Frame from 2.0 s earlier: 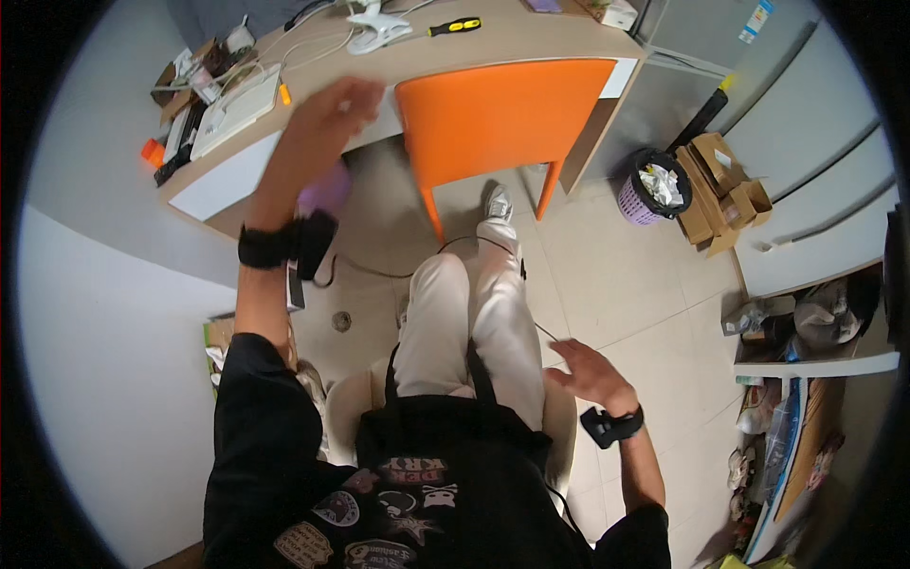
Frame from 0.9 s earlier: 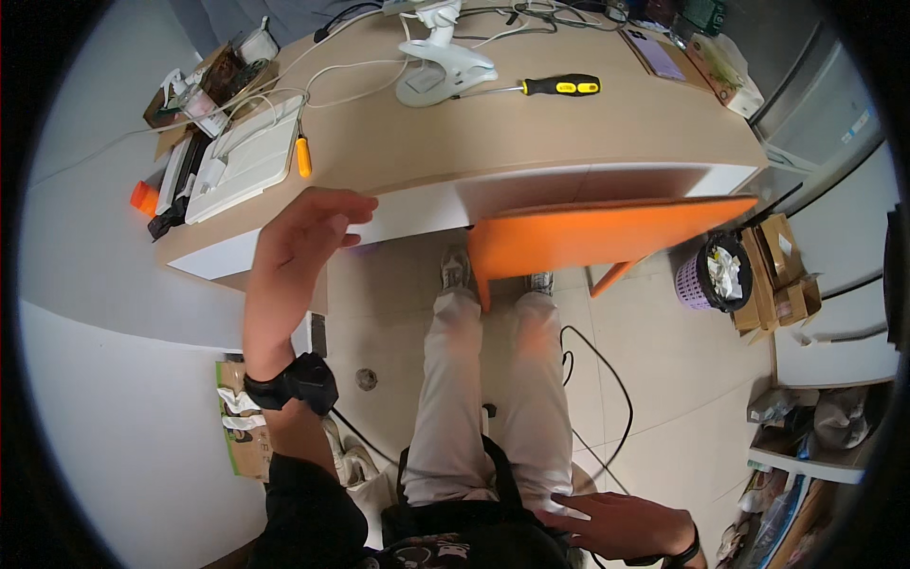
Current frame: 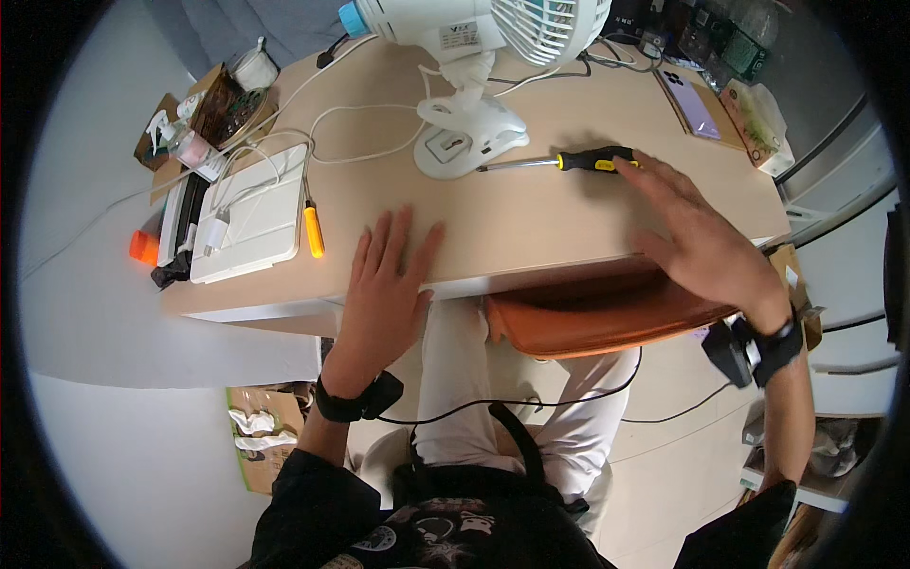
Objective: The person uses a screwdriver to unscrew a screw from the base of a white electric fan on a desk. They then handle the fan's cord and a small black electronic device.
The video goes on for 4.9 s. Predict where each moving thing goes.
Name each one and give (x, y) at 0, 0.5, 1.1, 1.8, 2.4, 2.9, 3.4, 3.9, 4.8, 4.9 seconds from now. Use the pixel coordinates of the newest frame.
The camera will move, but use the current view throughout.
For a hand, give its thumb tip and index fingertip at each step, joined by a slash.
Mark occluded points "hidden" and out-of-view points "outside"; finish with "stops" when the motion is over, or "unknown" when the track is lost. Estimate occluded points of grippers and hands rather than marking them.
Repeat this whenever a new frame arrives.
black and yellow screwdriver: (577, 161) (583, 175) (589, 196) (573, 204) (563, 206) (567, 208) (564, 212) (560, 213) (573, 207) (570, 204)
left hand: (422, 289)/(438, 227) (424, 302)/(443, 235) (433, 259)/(434, 179) (470, 141)/(456, 95) (459, 127)/(455, 97) (463, 133)/(457, 101) (456, 114)/(453, 103) stops
right hand: (650, 236)/(631, 165) (632, 200)/(625, 166) (621, 225)/(634, 208) (599, 238)/(610, 234) (586, 242)/(601, 236) (588, 248)/(605, 242) (580, 259)/(602, 238) (573, 257)/(599, 248) (597, 220)/(597, 249) (592, 228)/(597, 240)

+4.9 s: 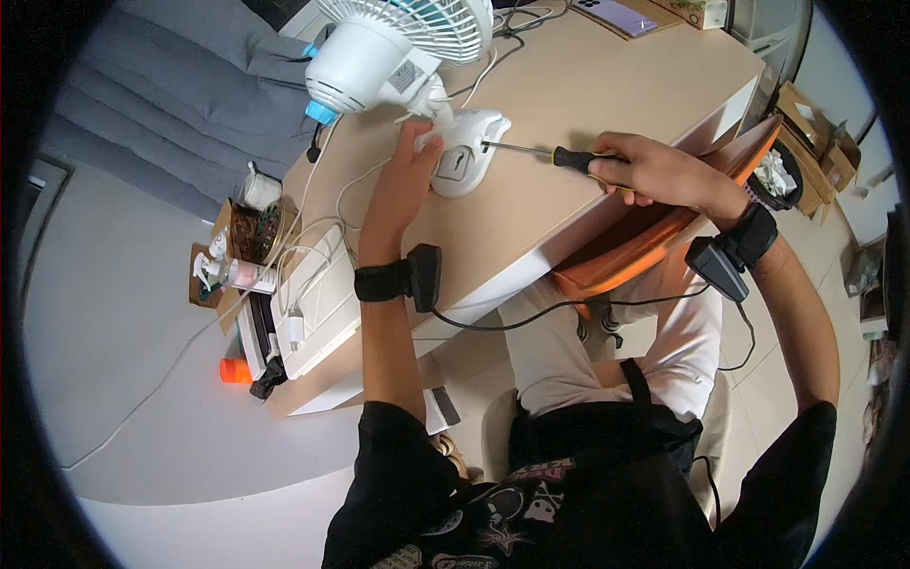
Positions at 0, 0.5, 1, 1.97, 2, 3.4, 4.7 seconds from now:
black and yellow screwdriver: (569, 158) (571, 151) (570, 140) (570, 133) (569, 131) (577, 143) (571, 145)
right hand: (596, 166)/(608, 174) (612, 175)/(615, 152) (598, 134)/(603, 138) (602, 129)/(600, 128) (605, 123)/(601, 126) (601, 118)/(612, 145) (601, 149)/(604, 155)

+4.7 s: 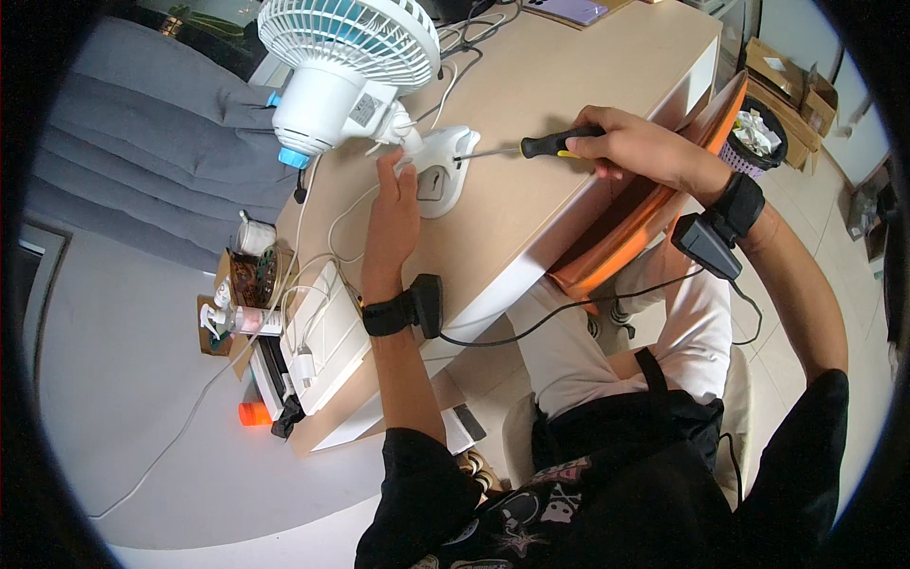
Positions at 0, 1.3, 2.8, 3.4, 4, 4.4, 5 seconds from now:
black and yellow screwdriver: (537, 147) (536, 155) (533, 134) (534, 133) (536, 127) (538, 142) (537, 138)
right hand: (567, 144)/(573, 150) (563, 132)/(566, 156) (571, 102)/(579, 116) (571, 97)/(583, 125) (570, 92)/(583, 129) (569, 104)/(589, 138) (570, 99)/(584, 141)

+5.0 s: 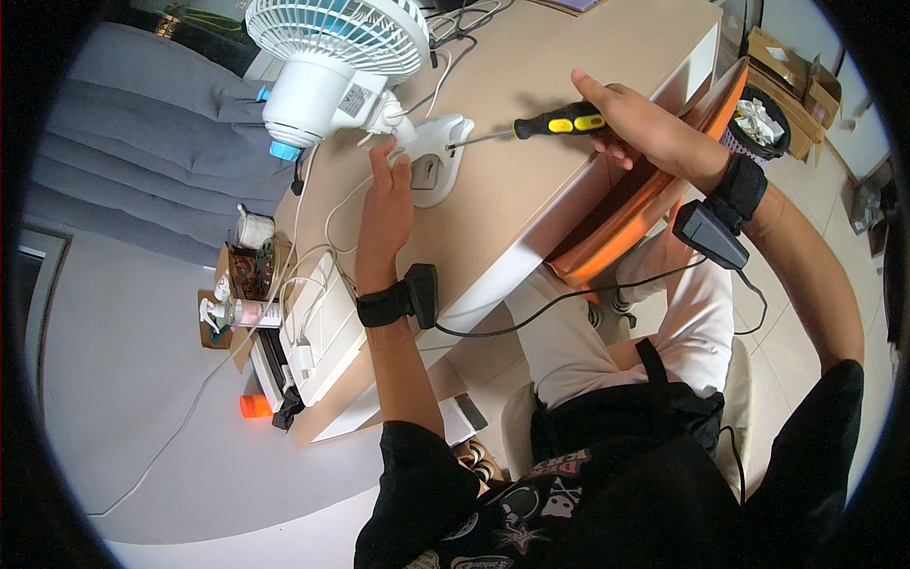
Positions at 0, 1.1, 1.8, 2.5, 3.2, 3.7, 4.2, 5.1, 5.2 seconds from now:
black and yellow screwdriver: (532, 125) (527, 115) (531, 120) (542, 115) (542, 110) (543, 109) (559, 89) (574, 62) (578, 59)
left hand: (400, 158)/(395, 147) (400, 155)/(394, 146) (400, 157)/(396, 145) (404, 159)/(395, 145) (447, 145)/(447, 138) (453, 148)/(457, 143) (493, 153)/(486, 156) (519, 102)/(509, 98) (512, 106)/(502, 100)
right hand: (565, 86)/(580, 128) (559, 88)/(563, 93) (566, 85)/(569, 90) (573, 103)/(565, 91) (575, 98)/(572, 83) (578, 95)/(572, 81) (594, 79)/(586, 61) (614, 60)/(616, 42) (613, 60)/(616, 41)

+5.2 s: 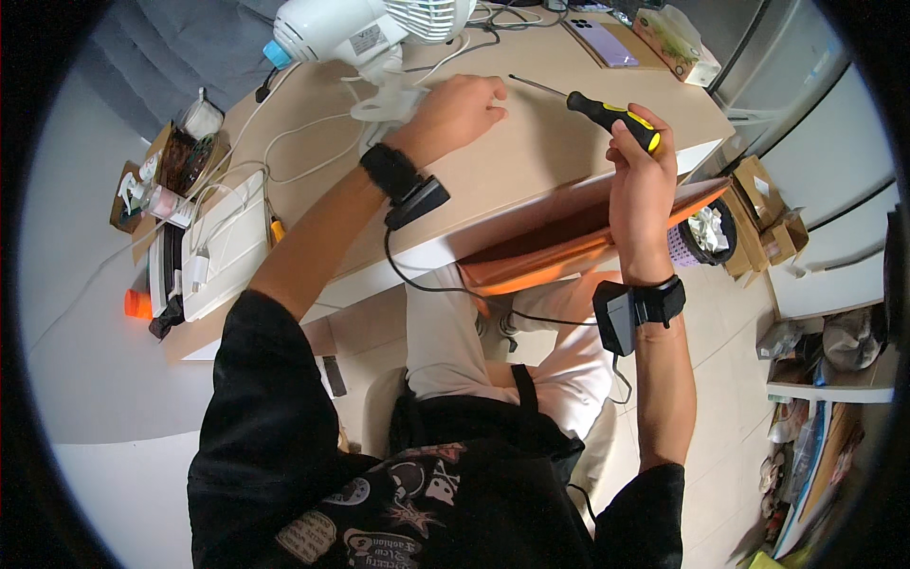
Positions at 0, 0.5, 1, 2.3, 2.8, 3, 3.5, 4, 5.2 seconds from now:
black and yellow screwdriver: (584, 105) (580, 108) (582, 111) (583, 112) (578, 110) (579, 112) (575, 109) (576, 105) (444, 171)
white electric fan: (373, 43) (373, 43) (378, 40) (373, 40) (372, 39) (362, 44) (326, 54) (324, 52) (308, 73)
left hand: (499, 113)/(492, 103) (351, 122)/(347, 111) (362, 106)/(378, 83) (395, 92)/(411, 70) (393, 94)/(401, 73) (395, 91)/(395, 75) (407, 86)/(398, 74) (400, 133)/(407, 90) (392, 132)/(371, 107)
right hand: (615, 122)/(626, 108) (616, 125)/(626, 108) (616, 127)/(626, 109) (619, 128)/(628, 109) (614, 127)/(623, 109) (614, 128)/(624, 109) (612, 126)/(622, 109) (610, 130)/(623, 113) (479, 198)/(500, 176)

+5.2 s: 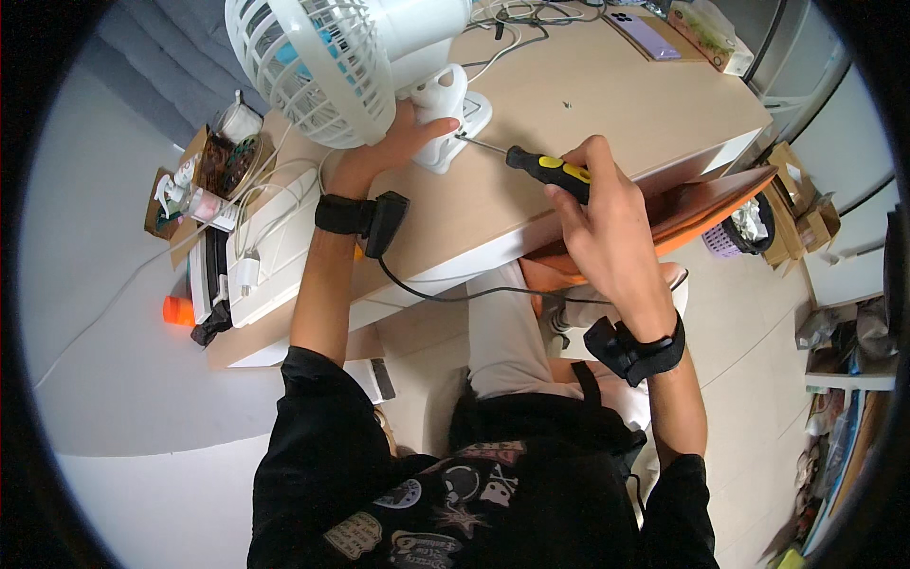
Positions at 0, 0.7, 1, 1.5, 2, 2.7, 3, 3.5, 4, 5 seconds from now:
black and yellow screwdriver: (525, 161) (532, 158) (534, 160) (533, 159) (534, 160) (534, 161) (532, 176) (541, 169) (543, 153) (541, 170)
left hand: (449, 126)/(422, 103) (449, 124)/(433, 98) (450, 120)/(434, 99) (447, 120)/(436, 102) (447, 118)/(440, 98) (450, 123)/(438, 94) (449, 126)/(429, 90) (448, 126)/(437, 92) (441, 124)/(423, 92) (445, 125)/(429, 92)
right hand: (560, 188)/(581, 166) (567, 191)/(591, 171) (569, 189)/(593, 173) (568, 189)/(590, 172) (569, 190)/(592, 172) (572, 186)/(592, 173) (561, 199)/(565, 197) (568, 206)/(563, 177) (565, 183)/(574, 161) (579, 207)/(588, 169)

